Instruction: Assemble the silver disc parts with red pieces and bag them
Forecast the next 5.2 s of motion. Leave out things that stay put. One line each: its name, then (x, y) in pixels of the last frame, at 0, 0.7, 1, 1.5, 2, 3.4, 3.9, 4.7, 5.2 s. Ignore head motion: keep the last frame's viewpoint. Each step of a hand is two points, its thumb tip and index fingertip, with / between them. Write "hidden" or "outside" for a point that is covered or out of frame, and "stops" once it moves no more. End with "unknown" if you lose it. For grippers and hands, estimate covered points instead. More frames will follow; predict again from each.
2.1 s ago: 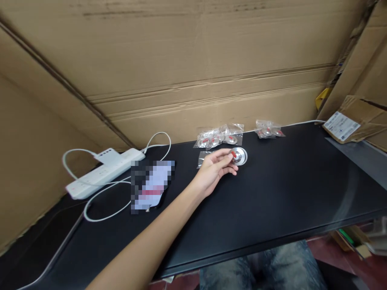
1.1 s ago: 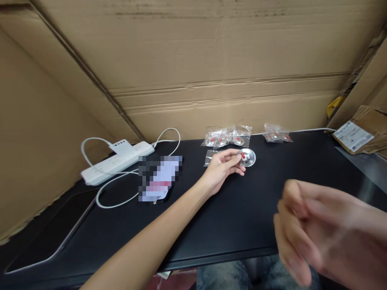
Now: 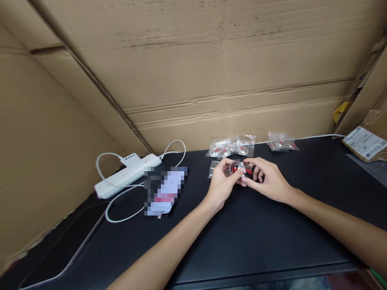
silver disc with red piece: (244, 168) (259, 165) (261, 166) (265, 164) hidden (265, 162) stops
silver disc with red piece: (234, 168) (237, 171) (240, 172) (244, 171) (245, 172) (250, 170) (246, 169) (237, 164) (246, 168)
small red piece: (235, 169) (239, 172) (241, 174) (243, 170) (246, 172) hidden (248, 171) (254, 162) hidden
left hand: (248, 168)/(237, 169) (243, 167)/(240, 167) (245, 168)/(242, 169) (247, 174)/(245, 165) (248, 173)/(248, 163) (257, 179)/(256, 164) (253, 176)/(252, 160) (244, 168)/(243, 154) (254, 177)/(249, 161)
right hand: (246, 178)/(243, 163) (258, 161)/(257, 165) (262, 160)/(257, 163) (267, 160)/(266, 164) (252, 174)/(245, 172) (252, 169)/(258, 182) (248, 171)/(251, 177) (253, 161)/(256, 166) (250, 169)/(250, 167)

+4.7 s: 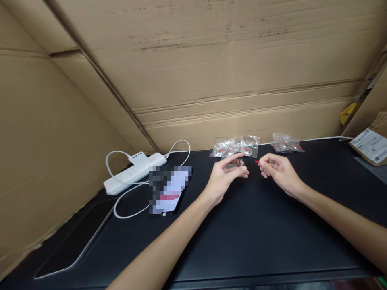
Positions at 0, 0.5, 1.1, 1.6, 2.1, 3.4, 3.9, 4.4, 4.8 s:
silver disc with red piece: (241, 164) (250, 169) (254, 170) (256, 174) (256, 174) (254, 169) (253, 170) stops
small red piece: (258, 163) hidden hidden hidden hidden hidden (251, 171) (257, 170) (258, 169)
left hand: (248, 168)/(247, 154) (258, 178)/(253, 162) (258, 180)/(257, 163) (261, 184)/(259, 166) (261, 183)/(259, 164) (258, 180)/(254, 166) (259, 181)/(253, 170) (260, 182)/(250, 172) (258, 178)/(251, 170)
right hand: (257, 161)/(260, 167) (254, 170)/(254, 167) (254, 175)/(252, 171) (255, 176)/(249, 170) (256, 176)/(250, 170) (256, 173)/(253, 167) (255, 172)/(253, 168) stops

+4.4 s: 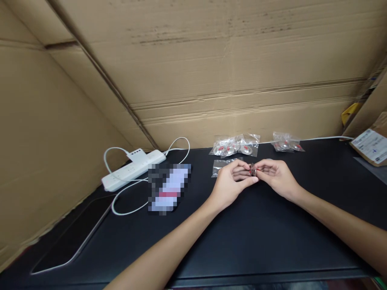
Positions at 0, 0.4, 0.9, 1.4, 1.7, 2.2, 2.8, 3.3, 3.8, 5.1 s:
left hand: (260, 181)/(250, 171) (258, 177)/(251, 169) (253, 169)/(251, 169) (254, 173)/(252, 173) (254, 175)/(253, 174) (252, 178)/(254, 178) (248, 180)/(249, 182) (248, 175)/(248, 176) (254, 173)/(253, 169) (255, 170)/(254, 170)
right hand: (252, 173)/(252, 170) (253, 171)/(253, 169) (254, 171)/(254, 167) (254, 173)/(252, 176) (254, 175)/(253, 178) (254, 177)/(253, 180) (253, 179)/(251, 181) (252, 178)/(248, 163) (255, 176)/(254, 180) (256, 171)/(253, 174)

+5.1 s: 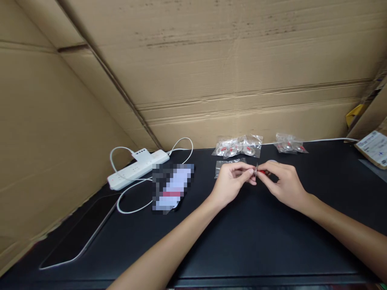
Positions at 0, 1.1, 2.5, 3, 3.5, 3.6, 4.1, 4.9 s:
silver disc with red piece: (271, 165) (271, 165) (271, 165) (271, 165) (271, 165) (271, 165) (272, 163) (259, 170)
silver disc with red piece: (256, 171) (256, 174) (253, 176) (255, 179) (254, 175) (252, 175) (253, 176) (254, 180)
small red piece: (262, 172) (250, 174) (250, 176) (253, 180) (252, 178) (252, 177) (253, 175) hidden
left hand: (258, 171)/(257, 171) (249, 171)/(247, 177) (253, 174)/(249, 184) (254, 178)/(252, 187) (253, 178)/(256, 180) (252, 177)/(255, 180) (245, 175)/(249, 178) (257, 172)/(261, 175)
right hand: (259, 172)/(256, 175) (254, 182)/(255, 172) unknown

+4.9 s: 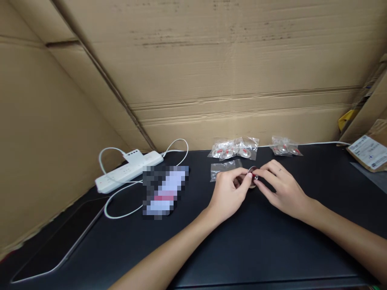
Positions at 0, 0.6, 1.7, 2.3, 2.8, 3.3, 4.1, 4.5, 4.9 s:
silver disc with red piece: (254, 173) (258, 175) (257, 181) (253, 176) (256, 179) stops
left hand: (253, 175)/(257, 179) (263, 188)/(260, 165) (261, 191)/(265, 174) (259, 186)/(260, 165) (262, 192)/(264, 171) (262, 191)/(266, 171) stops
right hand: (260, 181)/(254, 177) (257, 176)/(258, 177) (259, 175)/(264, 183) (258, 177)/(256, 178) (258, 182)/(257, 179) (258, 179)/(258, 177) (256, 184)/(255, 181) (259, 180)/(256, 178) (255, 184)/(258, 186)

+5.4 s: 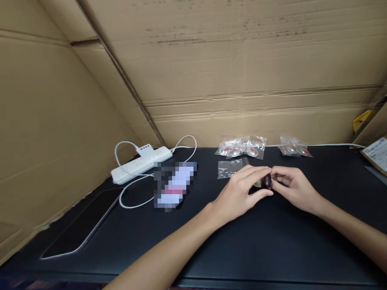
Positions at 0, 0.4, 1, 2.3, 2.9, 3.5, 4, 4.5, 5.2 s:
silver disc with red piece: (267, 181) (266, 179) (267, 181) (265, 181) (266, 181) (265, 180) (264, 180) (264, 179) (263, 168)
left hand: (273, 195)/(276, 172) (274, 194)/(274, 171) (274, 194)/(275, 172) (272, 193)/(274, 173) (272, 193)/(274, 174) (272, 193)/(274, 173) (272, 193)/(273, 172) (272, 190)/(271, 169) (265, 172)/(267, 161)
right hand: (264, 185)/(264, 185) (270, 175)/(265, 179) (269, 185)/(269, 187) (267, 184)/(264, 180) (266, 183)/(263, 179) (263, 187)/(264, 186) (262, 186)/(263, 186) (263, 180)/(264, 179) (265, 175)/(264, 174)

